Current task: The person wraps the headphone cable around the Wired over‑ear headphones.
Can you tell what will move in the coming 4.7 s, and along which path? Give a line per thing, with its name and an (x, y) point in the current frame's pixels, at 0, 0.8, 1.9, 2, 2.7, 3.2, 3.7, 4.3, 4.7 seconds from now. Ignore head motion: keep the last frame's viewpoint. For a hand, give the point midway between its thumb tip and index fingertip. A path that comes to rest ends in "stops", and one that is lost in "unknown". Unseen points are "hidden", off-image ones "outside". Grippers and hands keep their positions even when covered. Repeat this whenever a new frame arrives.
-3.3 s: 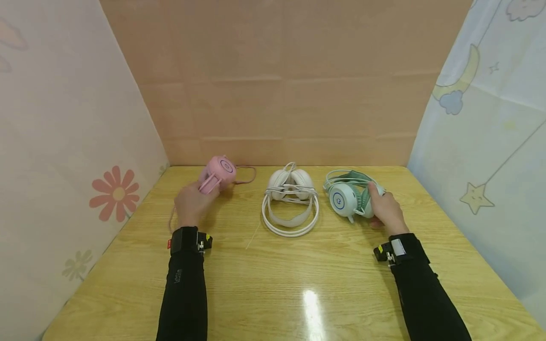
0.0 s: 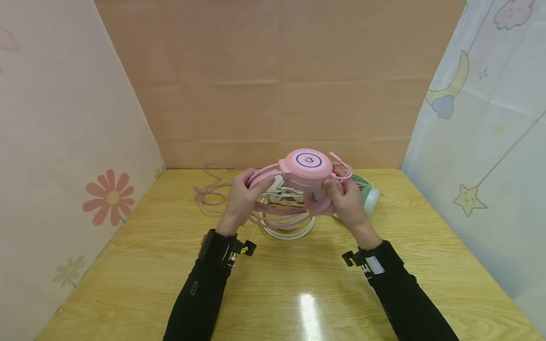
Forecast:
pink wired over-ear headphones: (299, 183) (287, 176) (299, 184) (299, 186) (297, 184) (258, 171) (238, 170) (234, 165) (234, 161)
left hand: (272, 183) (259, 179) (271, 185) (273, 186) (263, 186) (224, 172) (203, 170) stops
right hand: (328, 174) (343, 176) (375, 190) (376, 189) (368, 192) (357, 198) (379, 200) (399, 191) (380, 190)

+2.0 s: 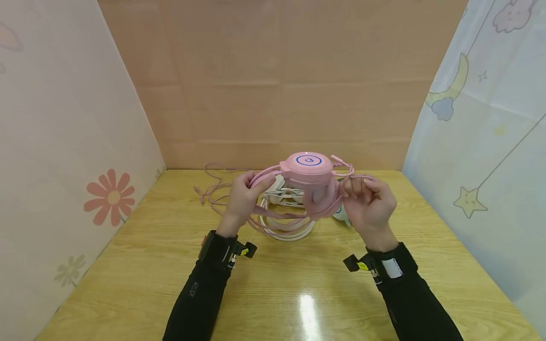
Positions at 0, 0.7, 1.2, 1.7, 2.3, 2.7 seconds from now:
pink wired over-ear headphones: (299, 186) (296, 184) (258, 171) (238, 170) (234, 165) (234, 161)
left hand: (272, 186) (263, 186) (224, 171) (203, 170) stops
right hand: (375, 189) (367, 193) (357, 199) (378, 201) (399, 191) (380, 190)

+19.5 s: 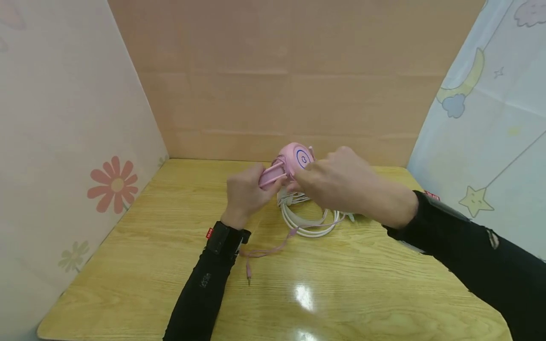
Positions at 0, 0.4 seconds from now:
pink wired over-ear headphones: (288, 167) (299, 181)
left hand: (277, 181) (286, 189)
right hand: (308, 188) (315, 164)

